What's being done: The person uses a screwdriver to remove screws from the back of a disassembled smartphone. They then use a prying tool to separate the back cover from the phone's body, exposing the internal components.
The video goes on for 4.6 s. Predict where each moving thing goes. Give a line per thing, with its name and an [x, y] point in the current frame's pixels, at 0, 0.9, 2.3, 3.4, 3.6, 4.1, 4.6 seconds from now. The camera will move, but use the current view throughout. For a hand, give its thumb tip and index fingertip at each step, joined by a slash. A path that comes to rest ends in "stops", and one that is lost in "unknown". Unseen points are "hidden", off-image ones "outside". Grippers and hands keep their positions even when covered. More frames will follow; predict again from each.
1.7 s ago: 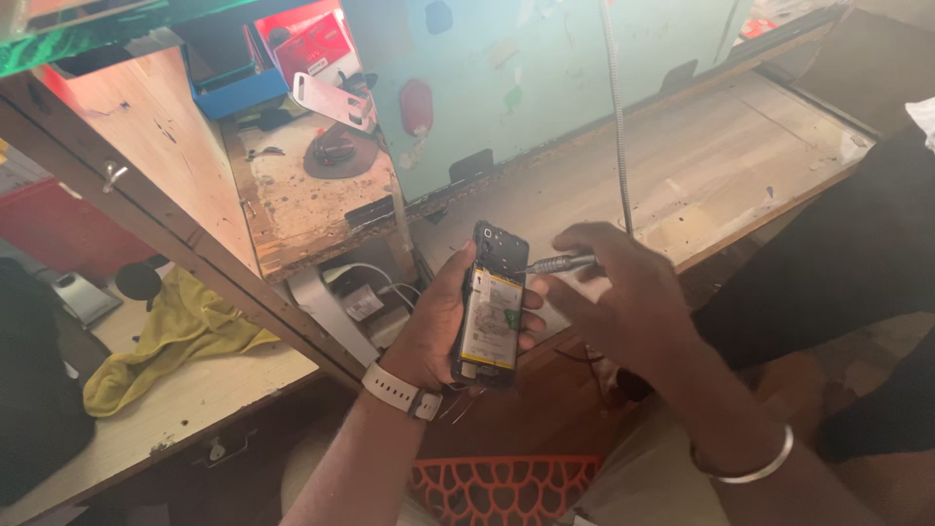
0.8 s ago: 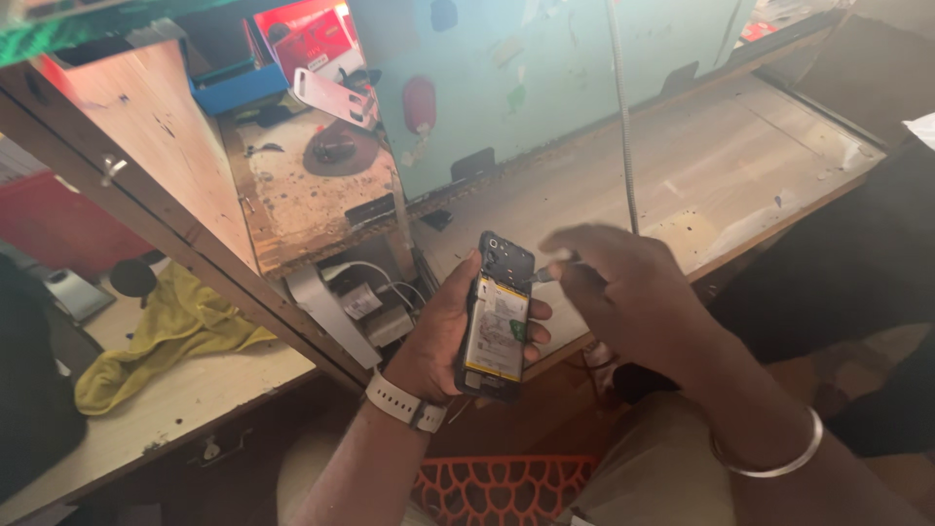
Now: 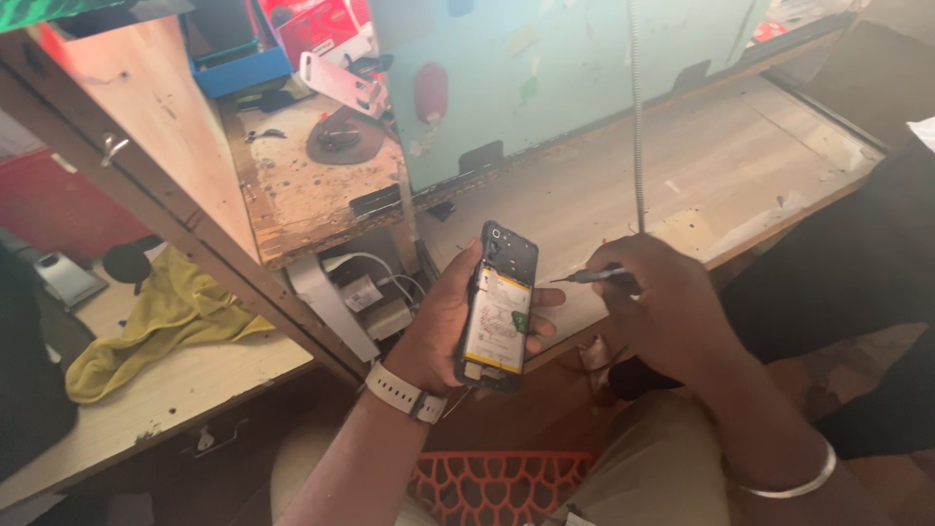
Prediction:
silver precision screwdriver: [593, 275] [589, 247] [594, 238] [600, 244] [597, 243] [599, 242] [598, 274]
left hand: [470, 240]/[529, 263] [480, 242]/[535, 261] [485, 238]/[546, 261] [493, 243]/[552, 266] [488, 244]/[546, 264] stops
right hand: [598, 283]/[598, 261] [595, 252]/[596, 232] [593, 242]/[584, 207] [598, 249]/[604, 214] [588, 259]/[592, 213] [587, 259]/[592, 215] [601, 282]/[595, 263]

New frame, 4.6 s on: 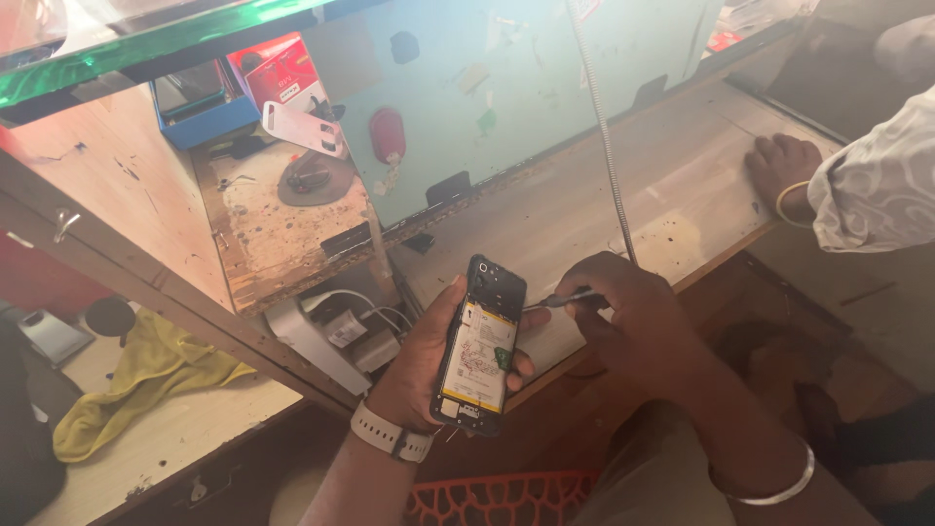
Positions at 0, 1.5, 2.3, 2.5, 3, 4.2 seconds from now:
silver precision screwdriver: [567, 298] [544, 264] [575, 302] [563, 306] [554, 269] [537, 267]
right hand: [571, 306]/[563, 288] [527, 282]/[536, 228] [584, 304]/[575, 292] [572, 311]/[565, 300] [561, 267]/[560, 256] [552, 260]/[557, 257]

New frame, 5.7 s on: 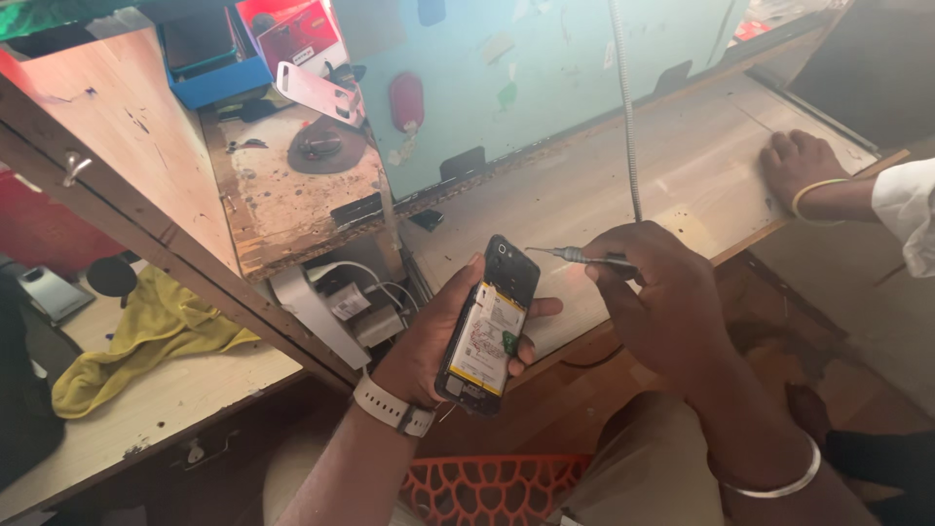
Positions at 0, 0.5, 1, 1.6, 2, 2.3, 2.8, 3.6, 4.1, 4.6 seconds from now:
opened smartphone with exposed battery: [488, 324] [490, 326] [480, 323] [477, 322] [477, 328] [476, 348] [473, 329] [479, 320] [475, 309] [483, 313]
silver precision screwdriver: [581, 256] [590, 263] [571, 283] [580, 295] [672, 276] [744, 253] hidden hidden [573, 219] [549, 258]
left hand: [469, 255]/[524, 271] [474, 257]/[520, 278] [463, 253]/[515, 268] [462, 253]/[513, 272] [459, 261]/[507, 273] [450, 287]/[500, 290] [451, 262]/[498, 272] [460, 249]/[508, 262] [435, 248]/[500, 259] [453, 250]/[508, 264]
right hand: [592, 266]/[595, 252] [603, 272]/[604, 254] [584, 293]/[572, 279] [596, 306]/[586, 289] [697, 291]/[674, 293] [701, 249]/[674, 256] outside [753, 156]/[810, 152] [588, 229]/[586, 241] [567, 270]/[566, 250]

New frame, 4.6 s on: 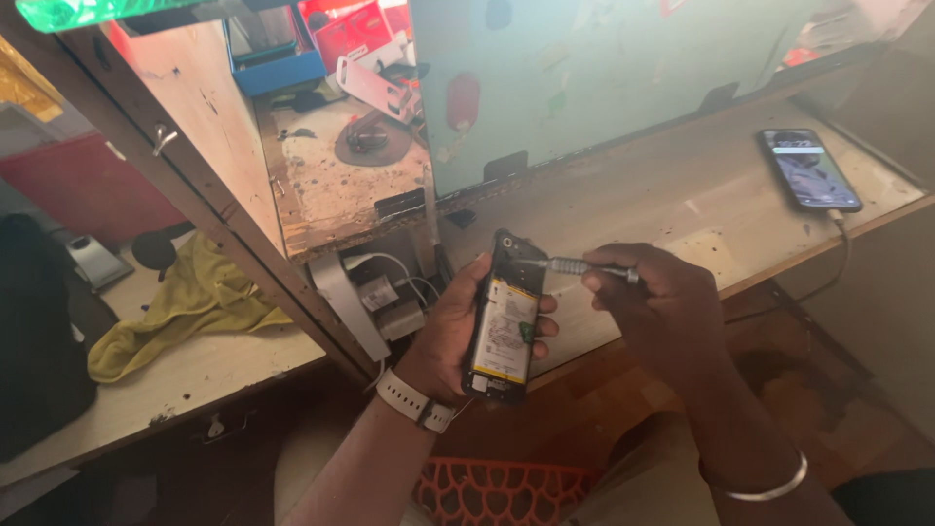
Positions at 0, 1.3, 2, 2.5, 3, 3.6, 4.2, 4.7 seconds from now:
opened smartphone with exposed battery: [507, 317] [512, 319] [516, 320] [531, 311] [539, 312] [527, 315] stops
silver precision screwdriver: [576, 267] [572, 255] [577, 258] [590, 253] [602, 254] [629, 272] [637, 268] [637, 269]
left hand: [483, 253]/[535, 271] [496, 255]/[548, 271] [504, 254]/[551, 283] [520, 243]/[567, 266] [525, 244]/[568, 267] [513, 244]/[568, 268] stops
right hand: [593, 281]/[593, 261] [561, 252]/[555, 226] [574, 263]/[566, 226] [593, 258]/[593, 221] [597, 256]/[605, 222] [632, 280]/[639, 258] stops

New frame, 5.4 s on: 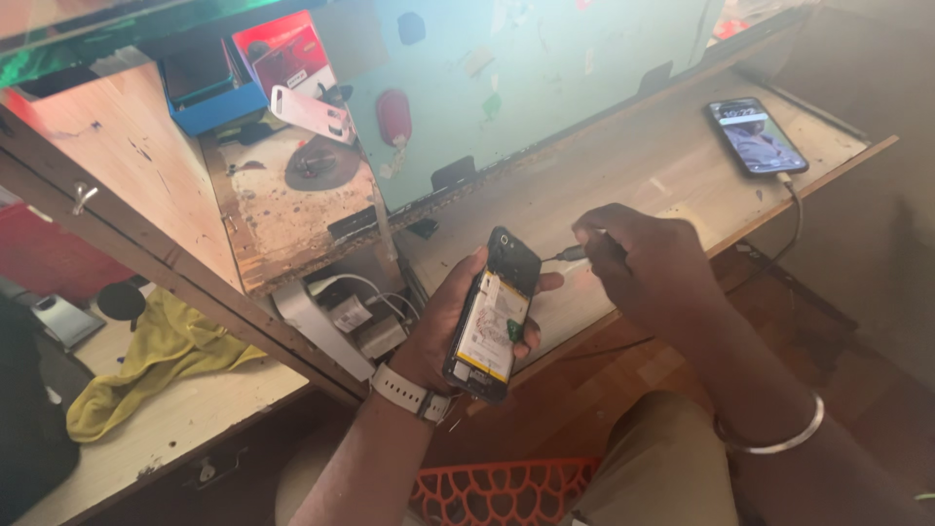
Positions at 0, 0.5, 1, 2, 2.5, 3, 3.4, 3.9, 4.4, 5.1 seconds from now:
silver precision screwdriver: [576, 253] [587, 248] [586, 249] [583, 269] [606, 245] [545, 261] [552, 266] [548, 268] [553, 264] [561, 248]
left hand: [476, 245]/[526, 262] [478, 244]/[521, 258] [476, 245]/[522, 258] [462, 243]/[532, 260] [470, 258]/[533, 268] [499, 257]/[538, 280] [500, 258]/[543, 287] [500, 259]/[541, 286] [505, 259]/[544, 289] [514, 254]/[546, 275]
right hand: [588, 246]/[585, 232] [582, 258]/[586, 220] [593, 259]/[589, 224] [589, 259]/[595, 246] [587, 251]/[600, 247] [544, 279]/[561, 276] [544, 283]/[558, 279] [544, 284]/[564, 275] [550, 274]/[569, 272] [555, 264]/[572, 264]

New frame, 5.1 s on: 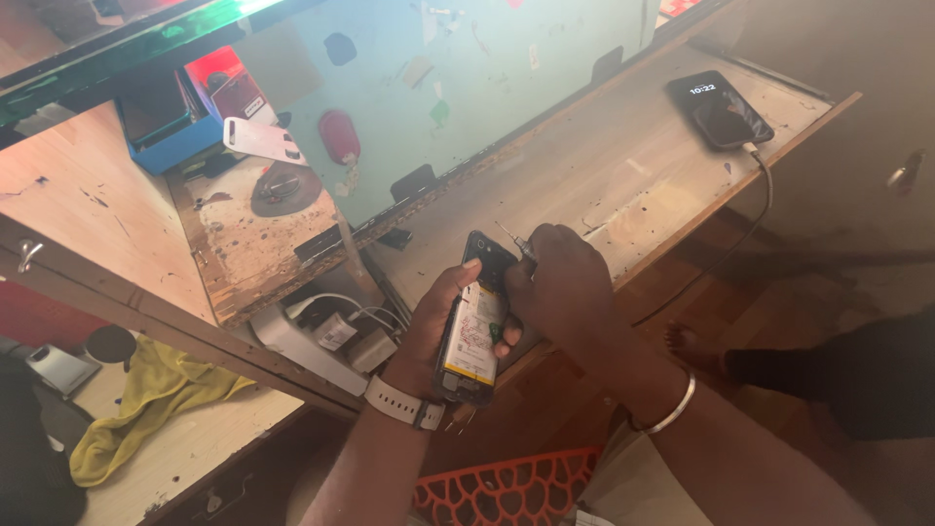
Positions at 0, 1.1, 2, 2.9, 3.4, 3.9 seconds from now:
opened smartphone with exposed battery: [475, 319] [457, 327] [463, 315] [469, 326] [477, 330] [477, 330]
silver precision screwdriver: [524, 248] [541, 241] [573, 261] [513, 225] [510, 222] [501, 217]
left hand: [472, 261]/[508, 277] [433, 266]/[497, 272] [421, 261]/[492, 259] [443, 270]/[512, 264] [456, 269]/[512, 275] [454, 268]/[514, 273]
right hand: [520, 265]/[538, 263] [525, 259]/[526, 234] [574, 271]/[586, 255] [505, 273]/[509, 237] [513, 275]/[518, 241] [509, 274]/[503, 241]

